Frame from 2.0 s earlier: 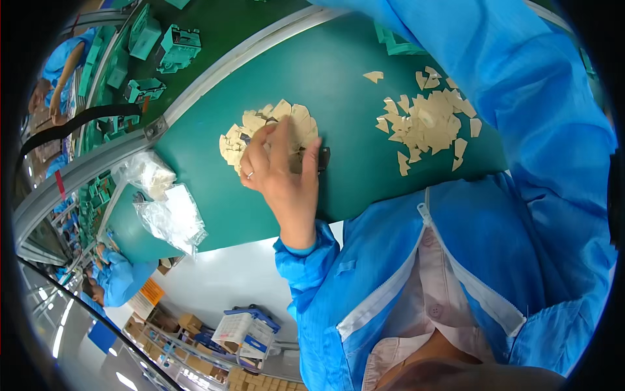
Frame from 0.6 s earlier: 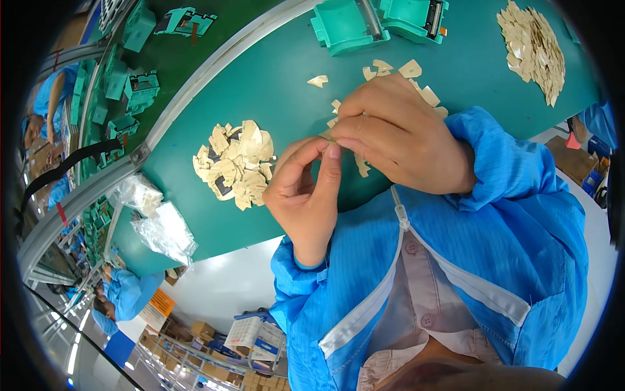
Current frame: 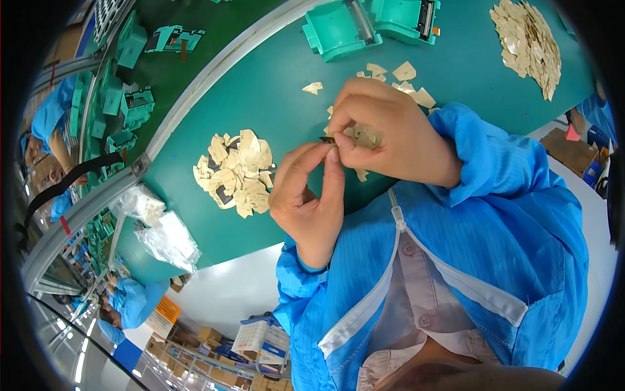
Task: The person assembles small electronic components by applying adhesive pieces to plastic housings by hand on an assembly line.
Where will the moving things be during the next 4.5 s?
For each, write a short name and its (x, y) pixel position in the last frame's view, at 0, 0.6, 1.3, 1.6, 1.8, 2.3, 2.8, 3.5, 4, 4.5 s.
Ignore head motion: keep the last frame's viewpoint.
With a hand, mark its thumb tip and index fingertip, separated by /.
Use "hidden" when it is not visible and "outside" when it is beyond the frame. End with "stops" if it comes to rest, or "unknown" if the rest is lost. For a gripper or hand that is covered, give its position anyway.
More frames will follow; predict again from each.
black adhesive patch with tan backing: (328, 141) (312, 128) (306, 124) (311, 127) (314, 124) (328, 158) (345, 138) (343, 87) (339, 40) (385, 178)
green plastic housing: hidden hidden hidden hidden hidden hidden hidden hidden (382, 172) (345, 190)
tan backing paper scrap: hidden (322, 135) (314, 117) (330, 113) (338, 111) (357, 107) hidden hidden hidden hidden
left hand: (332, 152)/(327, 142) (309, 153)/(314, 137) (306, 138)/(297, 128) (313, 136)/(303, 136) (317, 134)/(306, 136) (310, 168)/(314, 176) (354, 160)/(366, 163) (277, 141)/(269, 130) (375, 188)/(344, 118) (336, 170)/(336, 150)
right hand: (344, 142)/(344, 132) (334, 134)/(331, 125) (336, 135)/(334, 122) (335, 130)/(330, 118) (339, 127)/(333, 118) (379, 109)/(383, 106) (357, 134)/(359, 128) unknown

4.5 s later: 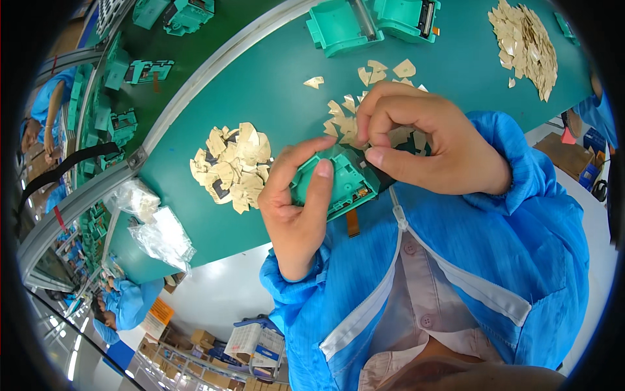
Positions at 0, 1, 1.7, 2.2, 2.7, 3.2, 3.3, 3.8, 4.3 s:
black adhesive patch with tan backing: (376, 170) (364, 163) (368, 160) (371, 157) (373, 154) (369, 148) (367, 150) (371, 148) (368, 152)
green plastic housing: (335, 184) (334, 173) (345, 170) (358, 165) (364, 160) (357, 157) stops
left hand: (325, 163)/(326, 142) (347, 161)/(334, 139) (348, 163)/(337, 141) (343, 170)/(335, 140) (354, 160)/(346, 136) (351, 161)/(341, 136) (349, 162)/(339, 135) (354, 161)/(340, 134) (354, 165)/(338, 135)
right hand: (378, 158)/(389, 155) (363, 153)/(373, 141) (372, 150)/(374, 148) (374, 152)/(381, 148) (375, 149)/(384, 145) (375, 142)/(379, 141) (378, 146)/(379, 142) (381, 144)/(385, 139) (381, 150)/(383, 142)

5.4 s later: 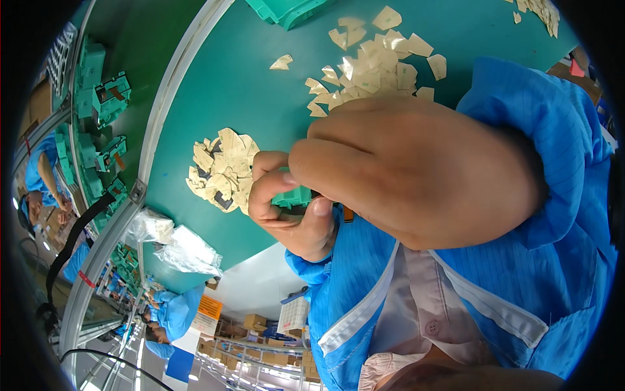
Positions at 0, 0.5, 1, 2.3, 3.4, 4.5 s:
black adhesive patch with tan backing: (320, 185) (332, 182) (335, 175) (337, 172) (318, 172) hidden
green plastic housing: (296, 195) (322, 177) (326, 170) (329, 165) (322, 169) (101, 112)
left hand: (335, 191)/(288, 167) (326, 199)/(290, 167) (329, 194)/(294, 163) (328, 195)/(294, 160) (305, 202)/(276, 169) (200, 229)/(176, 224)
right hand: (341, 190)/(340, 174) (341, 168)/(346, 162) (340, 156)/(344, 147) (337, 150)/(346, 136) (333, 134)/(329, 110) (78, 142)/(98, 122)

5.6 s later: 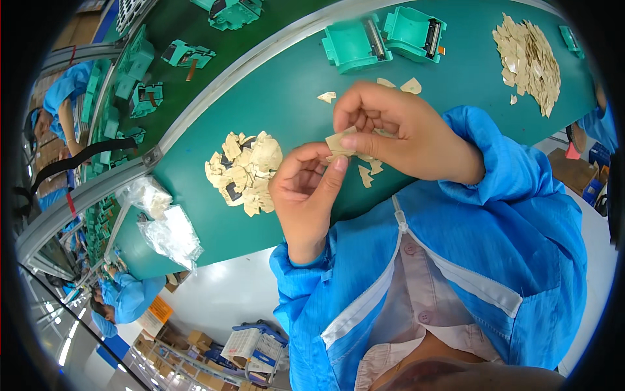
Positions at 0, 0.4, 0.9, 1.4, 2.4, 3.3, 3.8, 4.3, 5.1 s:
black adhesive patch with tan backing: (342, 143) (343, 131) (343, 139) (333, 129) (327, 121) (337, 137) (382, 104) (391, 114) (404, 131)
green plastic housing: hidden hidden hidden hidden hidden hidden hidden outside (351, 179)
tan backing paper scrap: hidden hidden hidden (340, 137) (337, 115) (392, 108) hidden hidden hidden
left hand: (342, 162)/(332, 139) (346, 145)/(341, 131) (346, 151)/(343, 141) (335, 148)/(327, 136) (325, 132)/(319, 123) (334, 153)/(349, 152) (376, 128)/(390, 126) (328, 118)/(330, 103) (356, 165)/(350, 144)
right hand: (347, 149)/(335, 128) (364, 142)/(359, 128) (362, 138)/(359, 129) (353, 133)/(350, 135) (353, 131)/(353, 120) (380, 117)/(382, 111) (395, 102)/(397, 94) unknown

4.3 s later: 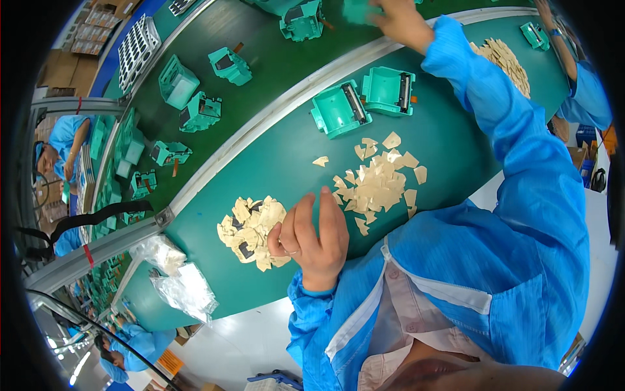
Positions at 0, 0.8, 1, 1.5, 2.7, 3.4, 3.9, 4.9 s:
black adhesive patch with tan backing: (368, 193) (378, 204) (373, 221) (365, 220) (371, 220) (373, 217) stops
green plastic housing: (359, 11) (346, 240) (348, 235) (346, 230) (356, 235) stops
left hand: (325, 199)/(325, 192) (349, 231)/(342, 216) (351, 230)/(347, 213) (355, 226)/(349, 209) (360, 228)/(355, 212) (360, 224)/(359, 207) stops
right hand: (373, 18)/outside (379, 200)/(381, 194) (374, 214)/(378, 210) (362, 214)/(368, 209) (371, 215)/(377, 214) (374, 211)/(382, 211) stops

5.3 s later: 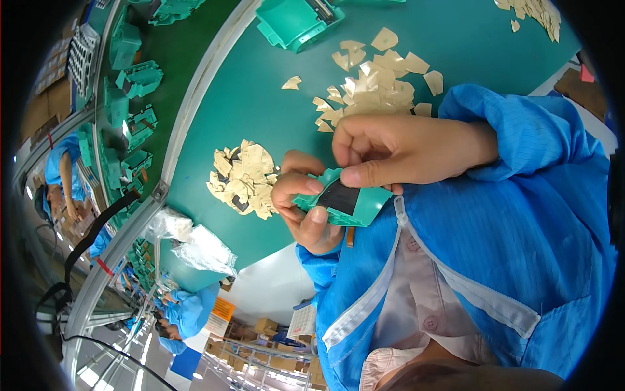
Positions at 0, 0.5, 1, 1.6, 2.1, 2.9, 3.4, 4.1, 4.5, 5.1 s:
black adhesive patch with tan backing: (339, 197) (312, 221) hidden hidden hidden hidden hidden hidden hidden hidden
green plastic housing: (342, 200) (332, 195) (205, 166) (119, 148) stops
black adhesive patch with tan backing: hidden hidden hidden (227, 194) (235, 222) (214, 231) (240, 212) (261, 188) (271, 171) (271, 168)
left hand: (323, 215)/(312, 186) (296, 251)/(280, 198) (238, 200)/(207, 189) (241, 200)/(221, 196) (248, 226)/(222, 218) (218, 237)/(202, 231) (244, 215)/(213, 210) (268, 195)/(227, 188) (282, 183)/(238, 172) (282, 179)/(243, 170)
right hand: (346, 186)/(355, 173) (327, 221)/(346, 217) outside (171, 171)/(159, 145) (240, 223)/(212, 202) (227, 220)/(209, 222) (256, 211)/(247, 202) (281, 192)/(274, 183) (280, 173)/(283, 159) (282, 171)/(289, 157)

